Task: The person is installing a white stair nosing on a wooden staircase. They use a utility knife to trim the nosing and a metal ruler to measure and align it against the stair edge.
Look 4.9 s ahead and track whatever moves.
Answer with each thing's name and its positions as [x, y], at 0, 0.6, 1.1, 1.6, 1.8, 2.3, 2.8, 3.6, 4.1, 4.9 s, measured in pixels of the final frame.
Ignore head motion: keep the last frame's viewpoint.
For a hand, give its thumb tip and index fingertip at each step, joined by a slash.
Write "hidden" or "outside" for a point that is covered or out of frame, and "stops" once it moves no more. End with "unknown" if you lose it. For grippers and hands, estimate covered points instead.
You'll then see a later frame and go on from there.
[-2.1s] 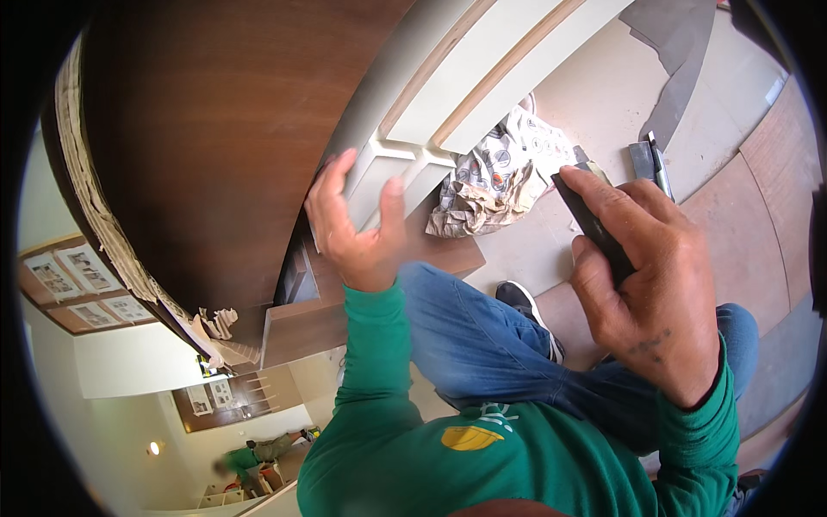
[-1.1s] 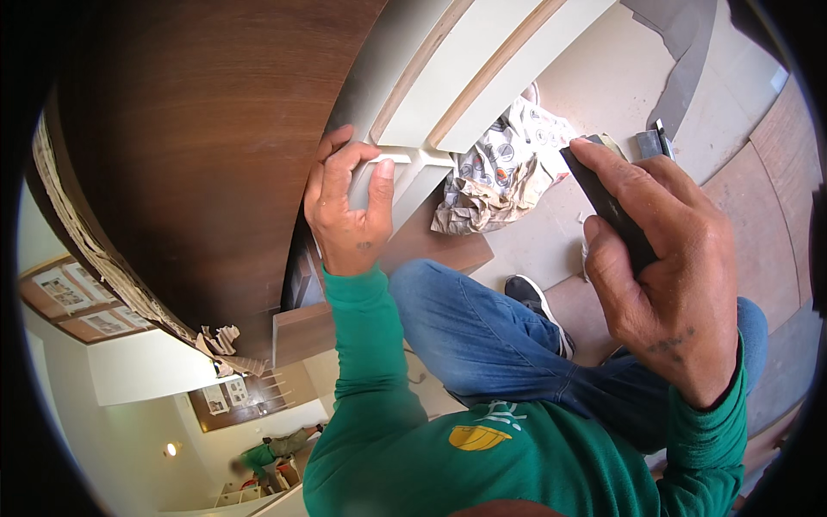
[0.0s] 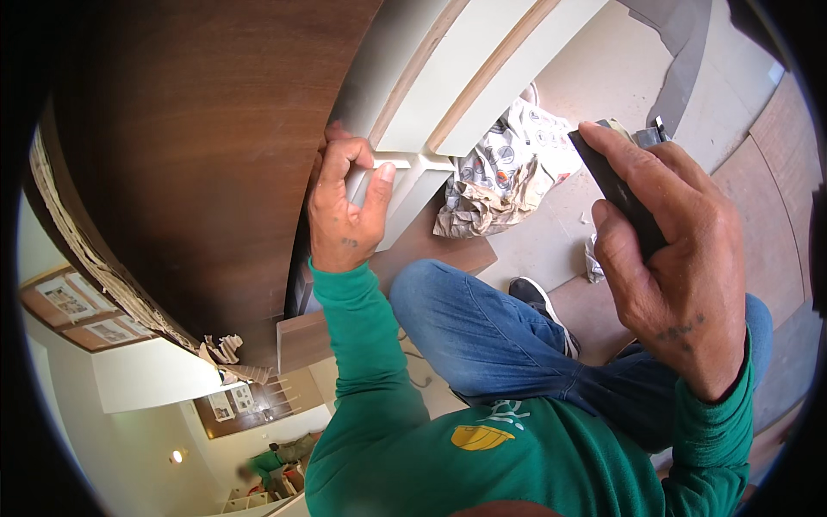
dark gray sanding block: [618, 191] [612, 184] [607, 182] [617, 181] [611, 183] [617, 183] [619, 183] [626, 180] [634, 165] [617, 159]
left hand: [392, 168]/[369, 161] [383, 163]/[367, 154] [383, 165]/[361, 150] [382, 164]/[358, 159] [384, 162]/[357, 152] [382, 166]/[364, 163] [383, 163]/[366, 151] [384, 168]/[355, 147] [377, 163]/[364, 154] [369, 180]/[352, 182]
right hand: [632, 218]/[603, 130] [628, 208]/[598, 124] [624, 206]/[595, 124] [630, 206]/[602, 122] [627, 208]/[599, 121] [631, 209]/[602, 124] [631, 207]/[604, 121] [639, 206]/[614, 116] [645, 188]/[618, 109] [629, 183]/[602, 107]

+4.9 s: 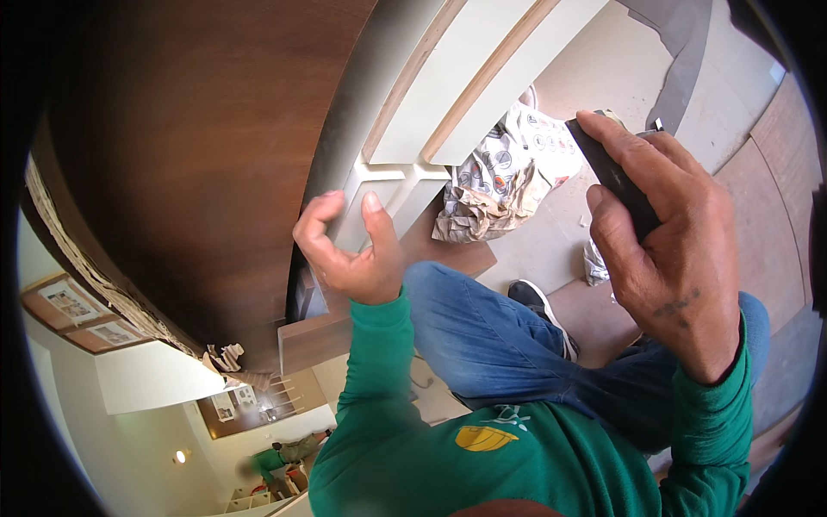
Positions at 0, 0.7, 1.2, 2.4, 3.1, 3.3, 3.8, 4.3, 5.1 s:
dark gray sanding block: [612, 177] [636, 155] [651, 147] [615, 162] [541, 207] [457, 202] [428, 204] [420, 204] [523, 184]
left hand: [367, 195]/[350, 196] [362, 179]/[352, 191] [349, 188]/[349, 195] [381, 181]/[356, 185] [357, 177]/[346, 172] [364, 170]/[361, 160] [380, 154]/[383, 148] [363, 160]/[363, 139] [388, 174]/[383, 162]
right hand: [624, 201]/[599, 123] [636, 175]/[615, 115] [649, 162]/[627, 109] [613, 175]/[594, 139] [551, 232]/[517, 180] [459, 245]/[427, 181] [407, 237]/[406, 162] [390, 232]/[403, 162] [482, 204]/[503, 181]

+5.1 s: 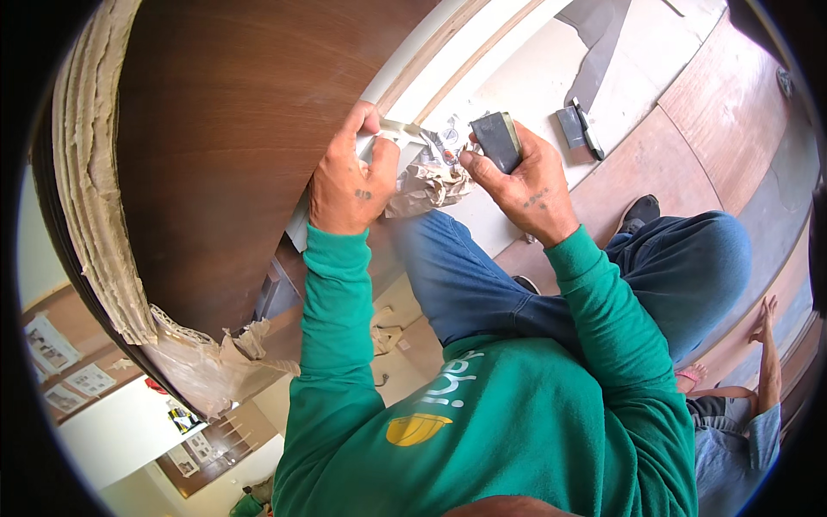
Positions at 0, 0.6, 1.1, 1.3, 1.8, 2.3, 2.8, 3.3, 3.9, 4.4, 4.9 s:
dark gray sanding block: [498, 141] [481, 149] [490, 137] [490, 139] [496, 137] [468, 150] [480, 161] [439, 152] [389, 158] [372, 150] [393, 162]
left hand: [377, 139]/[372, 128] [372, 141]/[361, 132] [371, 148]/[364, 139] [370, 143]/[362, 136] [373, 146]/[366, 137] [378, 142]/[371, 129] [387, 141]/[370, 116] [389, 134]/[360, 103] [380, 157]/[365, 121] [377, 155]/[352, 118] [382, 151]/[359, 112]
right hand: [468, 157]/[476, 142] [467, 164]/[487, 143] [482, 144]/[499, 134] [482, 144]/[497, 137] [489, 143]/[503, 136] [465, 161]/[472, 140] [474, 144]/[471, 130] [428, 158]/[425, 133] [410, 184]/[389, 136] [401, 177]/[377, 130] [410, 176]/[393, 133]

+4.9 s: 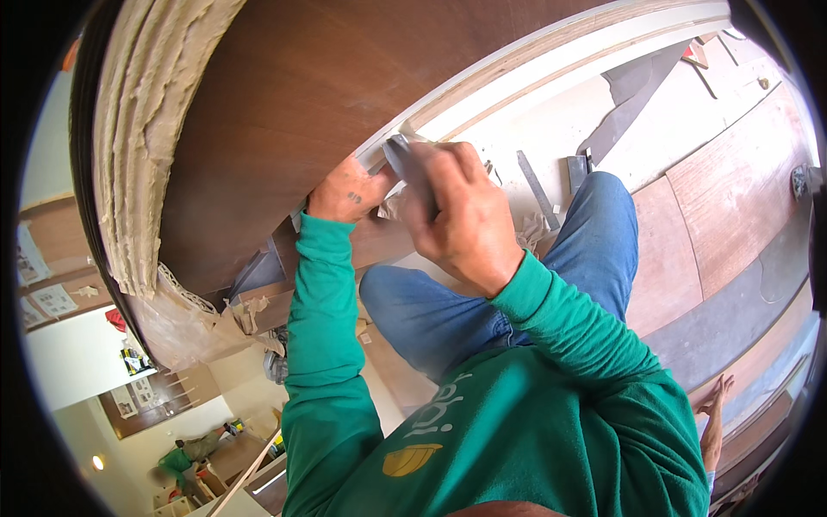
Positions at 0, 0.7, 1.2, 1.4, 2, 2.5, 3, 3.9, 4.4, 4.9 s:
dark gray sanding block: [411, 174] [477, 192] [452, 193] [437, 171] [420, 160] [421, 151] [420, 153] stops
left hand: [399, 157]/[388, 114] [411, 153]/[389, 116] [400, 152]/[388, 115] [388, 152]/[383, 113] [381, 144]/[382, 123] [390, 146]/[389, 122] stops
right hand: [423, 191]/[419, 148] [491, 169]/[452, 165] [445, 188]/[435, 154] [426, 186]/[418, 151] [423, 172]/[410, 137] [423, 170]/[414, 138] [422, 173]/[413, 138] [420, 184]/[414, 136] [414, 181]/[412, 142] [416, 178]/[407, 141]

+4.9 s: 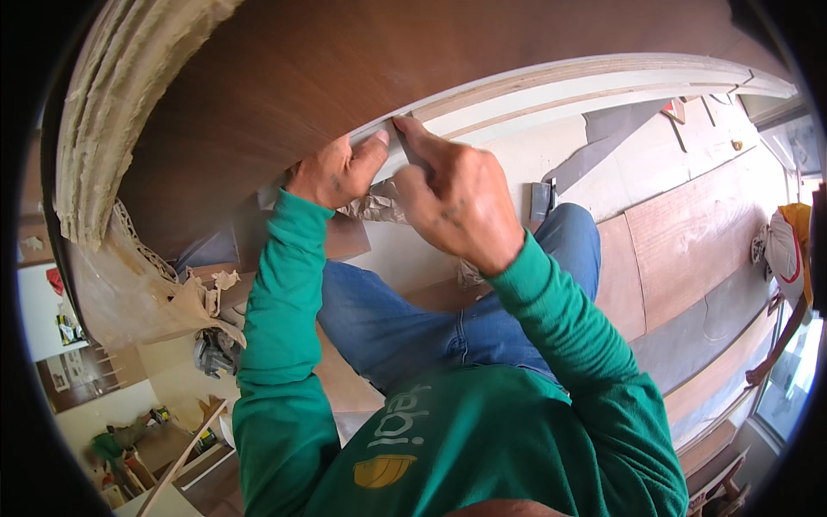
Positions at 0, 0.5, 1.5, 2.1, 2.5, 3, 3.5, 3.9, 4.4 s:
dark gray sanding block: [412, 151] [401, 147] hidden [404, 146] [407, 163] [433, 223] [446, 217] [465, 229] [460, 220]
left hand: [382, 140]/[378, 110] [380, 136]/[378, 111] [379, 145]/[376, 116] [380, 137]/[375, 111] [377, 139]/[374, 115] [371, 138]/[368, 123] [379, 143]/[381, 114] [383, 142]/[383, 122] [384, 144]/[376, 104]
right hand: [410, 172]/[405, 134] [407, 172]/[408, 138] [413, 191]/[413, 150] [410, 180]/[408, 140] [407, 181]/[408, 136] [437, 241]/[431, 190] [451, 243]/[445, 184] [459, 252]/[464, 197] [460, 245]/[476, 192]

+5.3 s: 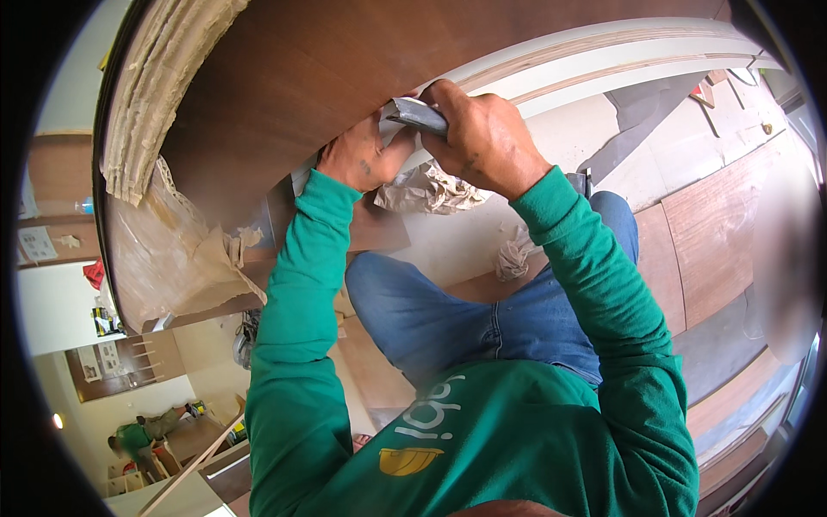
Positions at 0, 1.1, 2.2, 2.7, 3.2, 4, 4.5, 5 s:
dark gray sanding block: [419, 116] [514, 195] [560, 194] [537, 194] [541, 205] [548, 222] stops
left hand: [407, 135]/[410, 96] [408, 128]/[397, 98] [398, 133]/[391, 107] [448, 181]/[463, 174] [503, 232]/[503, 221] [248, 370]/[249, 353] [101, 266]/[91, 217] [112, 253]/[94, 184]
right hand: [430, 137]/[431, 105] [491, 209]/[510, 194] [530, 194]/[538, 199] [532, 195]/[540, 205] [540, 180]/[576, 193] [635, 145]/[641, 151] [532, 203]/[539, 197] [589, 202]/[597, 204]

